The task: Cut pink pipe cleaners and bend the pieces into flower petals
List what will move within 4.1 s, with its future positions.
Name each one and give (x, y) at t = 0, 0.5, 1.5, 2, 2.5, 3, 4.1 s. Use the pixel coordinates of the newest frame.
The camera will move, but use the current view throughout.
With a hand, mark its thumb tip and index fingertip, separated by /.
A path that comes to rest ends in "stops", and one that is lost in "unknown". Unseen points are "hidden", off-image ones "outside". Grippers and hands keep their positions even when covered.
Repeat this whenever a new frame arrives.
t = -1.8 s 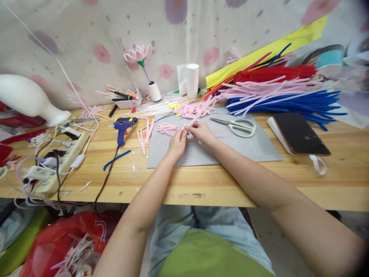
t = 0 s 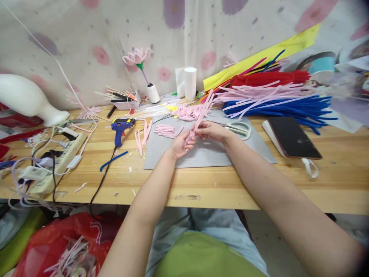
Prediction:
pink pipe cleaner petal: (194, 129) (195, 127) (192, 127) (190, 128) (188, 127) stops
left hand: (190, 129)/(195, 134) (195, 131)/(196, 135) (189, 130)/(191, 136) (187, 132)/(188, 133) (188, 132)/(188, 132) (190, 131)/(191, 136) (188, 130)/(189, 133)
right hand: (193, 132)/(192, 130) (190, 128)/(194, 131) (189, 127)/(193, 130) (189, 131)/(188, 131) (187, 129)/(191, 131) stops

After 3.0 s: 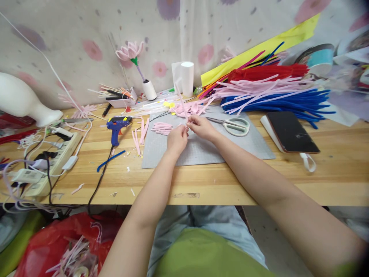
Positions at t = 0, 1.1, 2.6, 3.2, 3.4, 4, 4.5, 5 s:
pink pipe cleaner petal: (186, 123) (184, 125) (179, 133) (178, 133) (178, 133) (181, 129) (182, 129) (181, 124)
left hand: (188, 128)/(189, 133) (186, 128)/(187, 130) (178, 122)/(174, 126) (174, 121)/(172, 125) (174, 122)/(172, 125) (177, 120)/(186, 122) (182, 120)/(186, 121) (173, 120)/(172, 117)
right hand: (187, 124)/(189, 125) (185, 124)/(186, 126) (179, 130)/(182, 132) (176, 134)/(180, 137) (177, 136)/(178, 139) (178, 134)/(181, 135) (180, 133)/(182, 133) (185, 133)/(189, 136)

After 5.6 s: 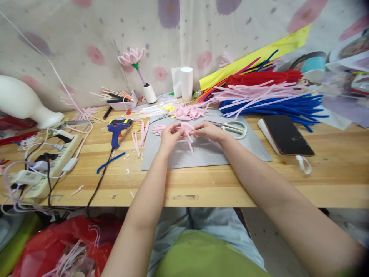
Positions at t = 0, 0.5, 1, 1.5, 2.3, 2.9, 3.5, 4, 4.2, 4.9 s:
pink pipe cleaner petal: (184, 129) (180, 130) (177, 132) (182, 128) (185, 134) (185, 136) (187, 135) stops
left hand: (187, 128)/(184, 127) (178, 122)/(178, 126) (171, 124)/(171, 130) (183, 125)/(187, 127) (188, 131)/(190, 137) (188, 131)/(191, 136) (192, 130)/(195, 135) (193, 135)/(194, 138) stops
right hand: (190, 135)/(193, 138) (180, 134)/(182, 139) (172, 137)/(177, 141) (178, 134)/(181, 138) (190, 127)/(188, 126) (188, 127)/(184, 128) (189, 125)/(188, 127) (186, 128)/(191, 131) stops

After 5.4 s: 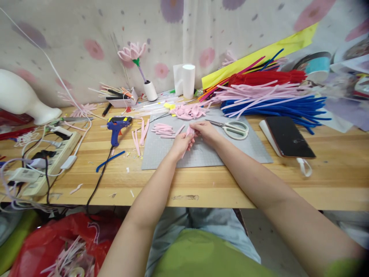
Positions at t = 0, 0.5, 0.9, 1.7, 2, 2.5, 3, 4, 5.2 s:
pink pipe cleaner petal: (190, 135) (191, 136) (191, 137) (180, 127) (180, 128) (180, 136) (176, 135) (179, 139) (181, 127)
left hand: (194, 133)/(196, 136) (192, 130)/(198, 135) (193, 133)/(195, 135) (181, 125)/(181, 123) (181, 124)/(179, 124) (173, 122)/(178, 126) (168, 121)/(174, 124) (178, 126)/(175, 129) (183, 123)/(186, 127)
right hand: (189, 125)/(193, 131) (190, 125)/(194, 132) (187, 126)/(188, 129) (180, 134)/(181, 138) (181, 137)/(181, 137) (182, 145)/(183, 146) (174, 140)/(178, 146) (176, 134)/(181, 140) (181, 136)/(183, 142)

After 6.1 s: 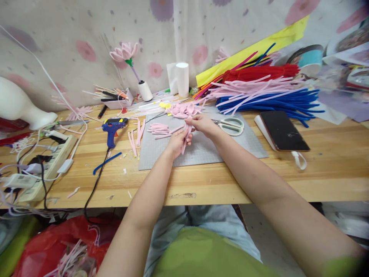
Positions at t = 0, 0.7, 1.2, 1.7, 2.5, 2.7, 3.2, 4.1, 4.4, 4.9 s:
pink pipe cleaner petal: (188, 129) (180, 125) (181, 128) (187, 128) (188, 127) (188, 126) (189, 125) (180, 125) (178, 123) (173, 122)
left hand: (191, 127)/(193, 131) (181, 127)/(185, 128) (182, 128)/(187, 129) (187, 130)/(189, 132) (190, 132)/(191, 136) (191, 132)/(193, 134) (190, 128)/(194, 134) (186, 129)/(188, 130) (183, 129)/(186, 131) (179, 127)/(181, 127)

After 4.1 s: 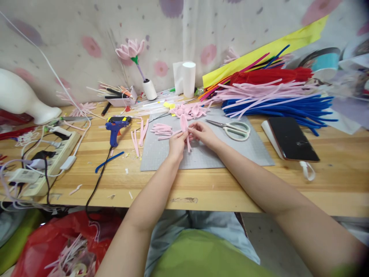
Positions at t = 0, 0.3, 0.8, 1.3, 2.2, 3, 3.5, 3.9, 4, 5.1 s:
pink pipe cleaner petal: (184, 126) (182, 125) (177, 124) (184, 125) (192, 127) (193, 127) (194, 125) (189, 124) (190, 124) (186, 124)
left hand: (190, 131)/(192, 132) (187, 131)/(189, 133) (183, 128)/(185, 129) (189, 130)/(190, 132) (195, 136)/(195, 140) (193, 133)/(195, 136) (192, 131)/(195, 135) (186, 130)/(189, 134) (186, 130)/(189, 135) (183, 130)/(186, 133)
right hand: (187, 129)/(189, 130) (190, 133)/(190, 131) (189, 137)/(185, 133) (189, 142)/(185, 143) (189, 132)/(191, 135) (189, 131)/(193, 134) (190, 129)/(190, 134) (192, 134)/(190, 134) (192, 134)/(190, 134) (192, 137)/(191, 137)

